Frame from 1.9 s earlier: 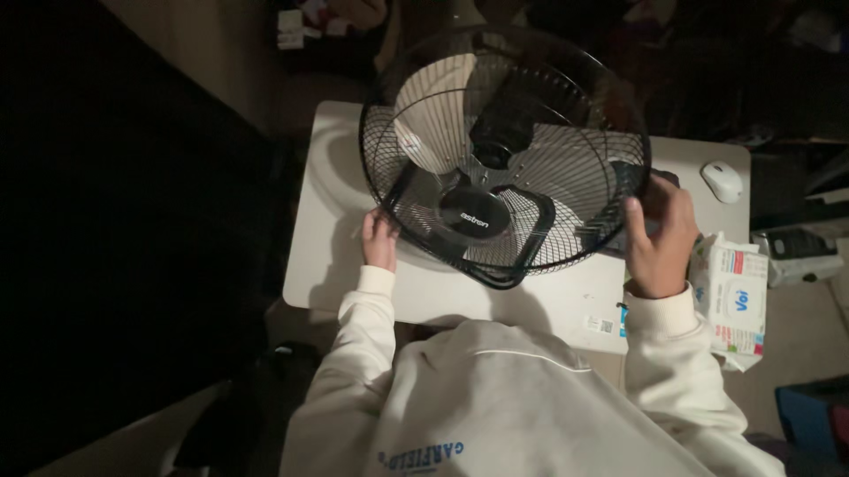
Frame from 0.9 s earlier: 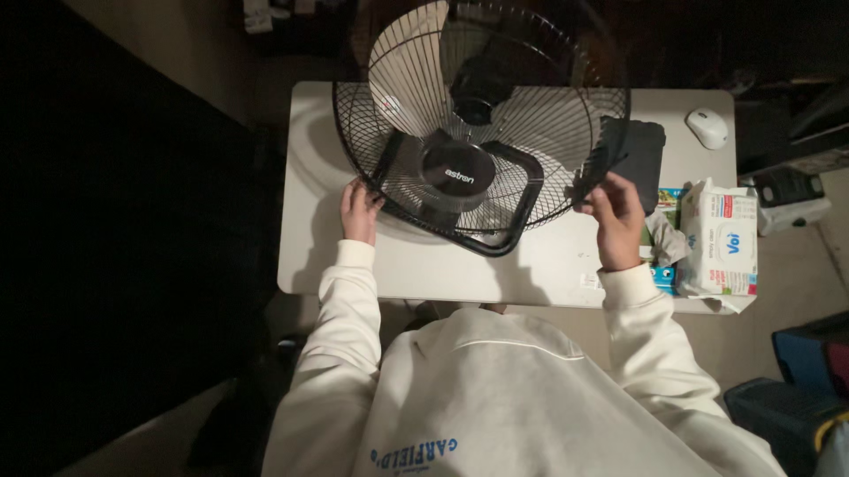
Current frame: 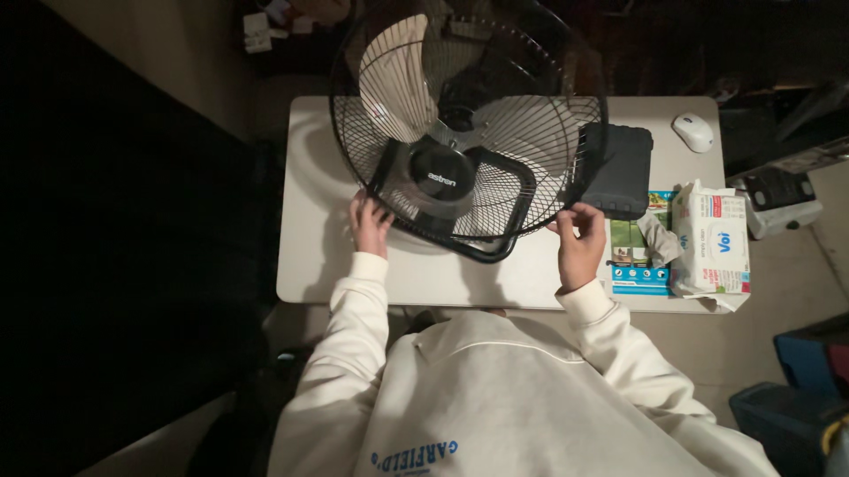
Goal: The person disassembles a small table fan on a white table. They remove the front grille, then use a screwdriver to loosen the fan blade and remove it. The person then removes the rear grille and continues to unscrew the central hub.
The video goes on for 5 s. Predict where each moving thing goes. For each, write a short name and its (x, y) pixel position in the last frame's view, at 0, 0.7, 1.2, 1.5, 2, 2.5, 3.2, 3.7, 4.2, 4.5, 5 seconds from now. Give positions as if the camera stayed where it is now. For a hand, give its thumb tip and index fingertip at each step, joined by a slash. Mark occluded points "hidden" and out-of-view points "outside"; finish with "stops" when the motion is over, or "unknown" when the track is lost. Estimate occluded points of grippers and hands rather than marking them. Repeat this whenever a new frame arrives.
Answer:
black wire front fan grille: (446, 162) (436, 162) (435, 161) (438, 159) (453, 161) (456, 169) (461, 169) (439, 170) (445, 184) (409, 231) (331, 290)
left hand: (368, 202)/(363, 194) (454, 234)/(450, 227) (454, 234)/(450, 224) (424, 229)/(425, 221) (394, 228)/(406, 228) (383, 209)/(370, 188) (361, 207)/(355, 193) (340, 193)/(328, 177) (351, 185)/(346, 171) (299, 204)/(314, 188) (222, 281)/(239, 238)
right hand: (561, 212)/(570, 207) (562, 213)/(566, 214) (573, 214)/(560, 214) (578, 209)/(564, 214) (586, 206)/(575, 213) (590, 201)/(578, 210) (588, 200)/(576, 212) (562, 211)/(554, 213) (586, 211)/(580, 209) (536, 228)/(529, 227) (453, 299)/(441, 295)

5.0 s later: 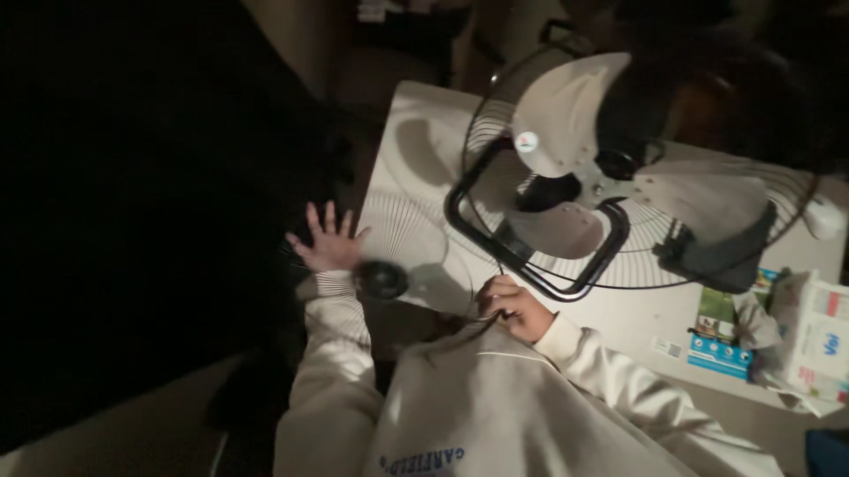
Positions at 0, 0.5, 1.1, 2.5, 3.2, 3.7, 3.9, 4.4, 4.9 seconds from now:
black wire front fan grille: (383, 278) (400, 255) (377, 224) (418, 178) (425, 184) stops
black table fan body: (610, 176) (617, 180) (626, 186) (621, 199) (617, 184) (613, 179) (616, 180) (619, 190) (623, 196)
silver three-wing fan blade: (598, 189) (598, 189) (598, 189) (598, 189) (598, 189) (598, 189) (621, 201) (625, 203) (628, 204)
left hand: (288, 241)/(311, 204) (317, 275)/(318, 240) (314, 272)/(297, 244) (418, 204)/(405, 181) (479, 181)/(478, 164) (597, 224)/(589, 212) (598, 215)/(591, 214) (601, 211)/(593, 207) (613, 204)/(619, 195)
right hand: (500, 322)/(489, 315) (490, 259)/(481, 243) (505, 242)/(510, 223) (554, 271)/(558, 261) (669, 276)/(679, 273) (699, 267)/(709, 260) (701, 269)/(709, 261) (699, 279)/(713, 262) (717, 344)/(718, 337)

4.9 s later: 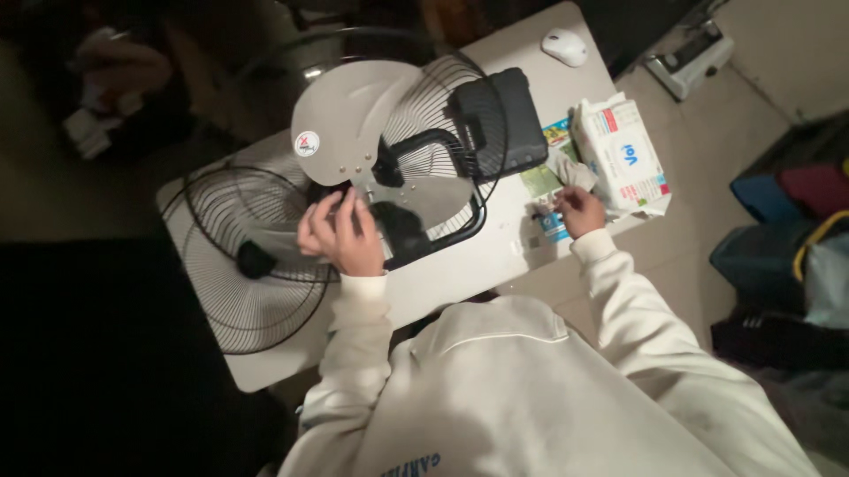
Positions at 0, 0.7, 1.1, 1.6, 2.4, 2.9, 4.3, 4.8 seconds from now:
silver three-wing fan blade: (366, 197) (377, 178) stops
black plastic tool case: (497, 125) (497, 125) (505, 111) (510, 111) (523, 109) (515, 107) stops
orange screwdriver: hidden hidden hidden hidden (510, 111) (510, 109) (541, 186) (439, 193)
left hand: (361, 203)/(354, 194) (462, 230)/(464, 224) (522, 193)/(524, 164) (506, 188)/(484, 158) (514, 195)/(502, 162) (521, 155)/(508, 135) (517, 210)/(512, 206) (423, 209)/(423, 207)
right hand: (561, 200)/(558, 194) (524, 182)/(520, 157) (498, 163)/(488, 140) (505, 169)/(484, 143) (622, 110)/(639, 76) (633, 115)/(649, 94) (551, 184)/(548, 182) (436, 198)/(437, 188)

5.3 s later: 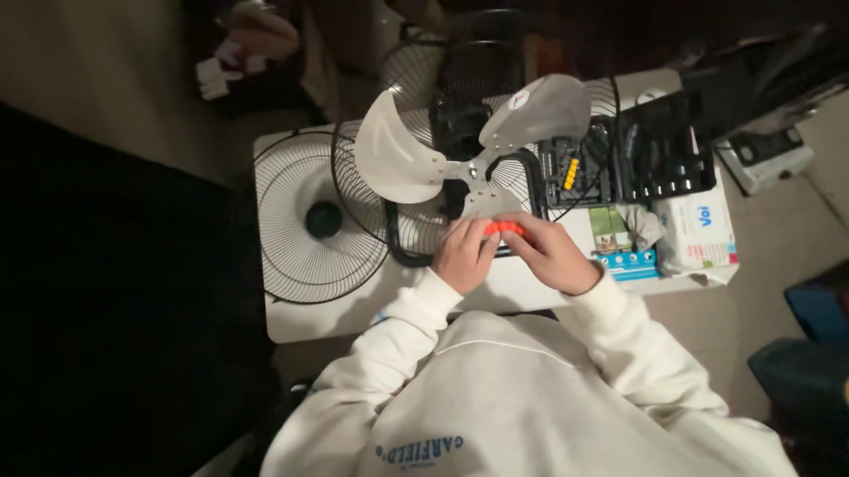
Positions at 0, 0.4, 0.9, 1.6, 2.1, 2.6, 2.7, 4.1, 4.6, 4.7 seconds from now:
black table fan body: (467, 156) (467, 156) (467, 156) (467, 156) (467, 156) (467, 156) (467, 156) (467, 156) (450, 174) (446, 175)
silver three-wing fan blade: (472, 171) (459, 177) (454, 177) (460, 191) (455, 192) (452, 195) (453, 196) (457, 190) (449, 193) (444, 193)
orange screwdriver: (504, 228) (565, 196) (600, 175) (548, 186) (556, 189) (568, 204) (567, 205) (568, 172) (510, 179) (508, 178)
left hand: (493, 235)/(488, 223) (467, 217)/(433, 187) (451, 193)/(451, 177) (464, 207)/(451, 192) (463, 197)/(443, 189) (459, 204)/(418, 203) (458, 206)/(419, 204) (457, 204)/(456, 192) (448, 205)/(448, 195) (445, 207)/(445, 196)
right hand: (507, 238)/(499, 218) (569, 207)/(565, 187) (612, 189)/(608, 165) (555, 194)/(551, 178) (565, 200)/(557, 181) (577, 215)/(573, 195) (576, 216)/(572, 196) (591, 184)/(585, 165) (521, 186)/(511, 169) (515, 183)/(507, 169)

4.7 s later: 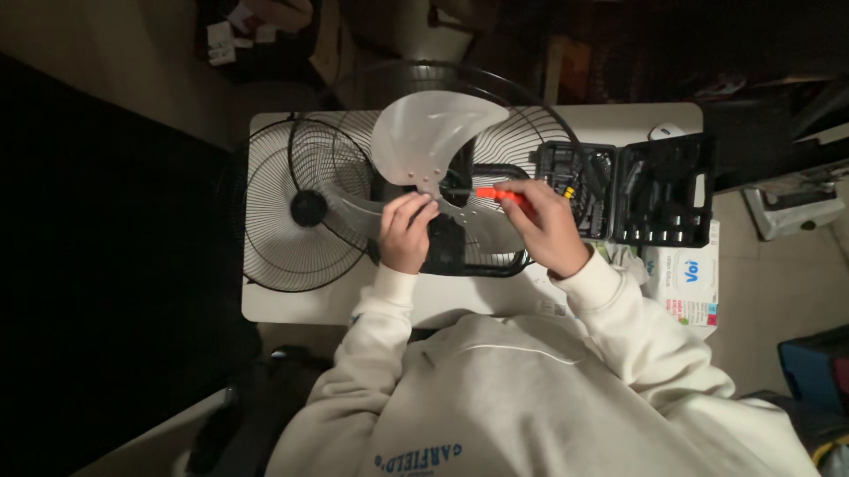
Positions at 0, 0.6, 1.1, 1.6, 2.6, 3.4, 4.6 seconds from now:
orange screwdriver: (499, 195) (486, 193) (481, 193) (478, 186) (485, 190) stops
left hand: (434, 212)/(434, 202) (429, 211)/(433, 206) (426, 214)/(435, 208) (428, 210)/(433, 205) (480, 201)/(475, 181) (472, 200)/(467, 183) (416, 194)/(412, 194)
right hand: (504, 202)/(499, 186) (500, 198)/(491, 185) (496, 202)/(484, 187) (489, 192)/(486, 177) (497, 202)/(493, 187) (509, 197)/(510, 189) (527, 201)/(526, 186)

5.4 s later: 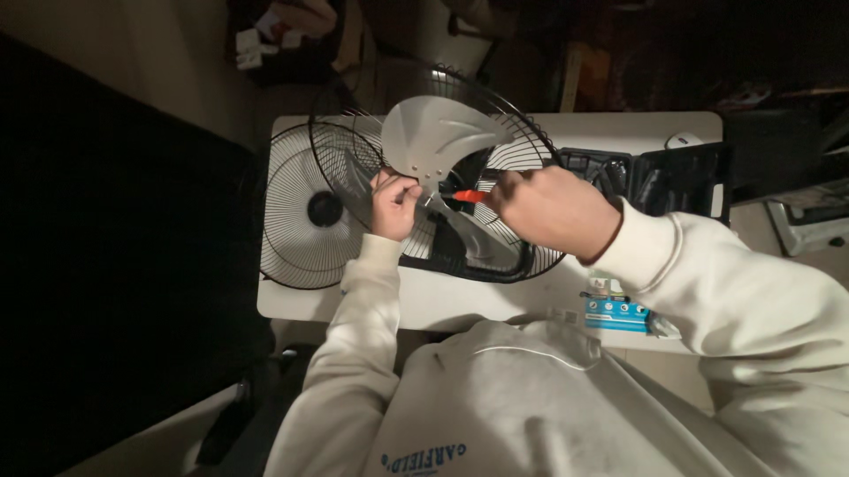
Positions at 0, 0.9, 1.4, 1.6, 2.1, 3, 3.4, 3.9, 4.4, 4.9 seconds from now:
orange screwdriver: (474, 196) (475, 193) (475, 190) (477, 187) (483, 182) (488, 172) (499, 177) (621, 211) (669, 254) (584, 281)
left hand: (423, 187)/(416, 188) (423, 183)/(416, 184) (423, 181)/(417, 183) (421, 180)/(416, 180) (424, 181)/(417, 182) (433, 191)/(420, 182) (432, 195)/(418, 184) (402, 208)/(389, 193) (482, 297)/(483, 295) (491, 336)/(490, 315)
right hand: (512, 206)/(514, 195) (504, 206)/(505, 193) (506, 208)/(499, 192) (498, 204)/(510, 192) (493, 197)/(506, 183) (475, 186)/(474, 174) (483, 190)/(483, 178) (601, 209)/(613, 200) (678, 247)/(669, 256) (595, 276)/(586, 277)

